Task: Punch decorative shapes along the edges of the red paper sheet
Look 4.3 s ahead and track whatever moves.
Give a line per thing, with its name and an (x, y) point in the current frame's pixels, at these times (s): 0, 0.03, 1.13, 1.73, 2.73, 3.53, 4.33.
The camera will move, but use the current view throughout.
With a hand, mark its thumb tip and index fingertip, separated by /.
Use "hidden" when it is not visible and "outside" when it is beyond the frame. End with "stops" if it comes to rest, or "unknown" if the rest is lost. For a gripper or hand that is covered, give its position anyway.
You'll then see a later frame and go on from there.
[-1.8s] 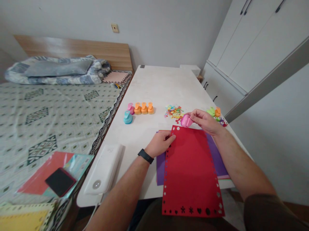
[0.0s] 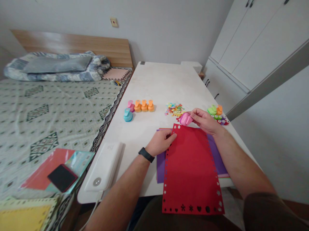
light pink craft punch: (186, 119) (186, 119) (189, 119) (188, 121) (185, 127) stops
left hand: (177, 134)/(170, 141) (177, 134)/(170, 141) (177, 135)/(172, 142) (177, 135)/(171, 141) (178, 134)/(173, 141) (179, 133)/(178, 138) (180, 133)/(179, 137)
right hand: (191, 115)/(192, 118) (191, 115)/(193, 118) (195, 114)/(196, 117) (194, 116)/(195, 119) (189, 123)/(190, 125) stops

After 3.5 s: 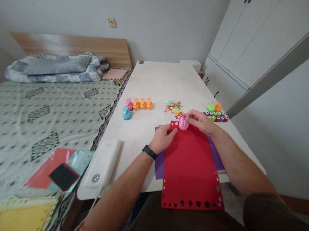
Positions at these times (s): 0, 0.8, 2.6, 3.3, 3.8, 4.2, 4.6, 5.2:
light pink craft punch: (183, 123) (183, 124) (182, 127) (183, 127) (183, 127) (183, 128) (183, 127) (186, 117)
red paper sheet with punched edges: (190, 161) (190, 161) hidden (189, 166) stops
right hand: (187, 119)/(188, 120) (186, 119)/(187, 120) (181, 126)/(178, 120) (182, 126)/(179, 121) (182, 126)/(179, 121) (181, 126)/(179, 122) (181, 125)/(180, 121) (188, 111)/(187, 112)

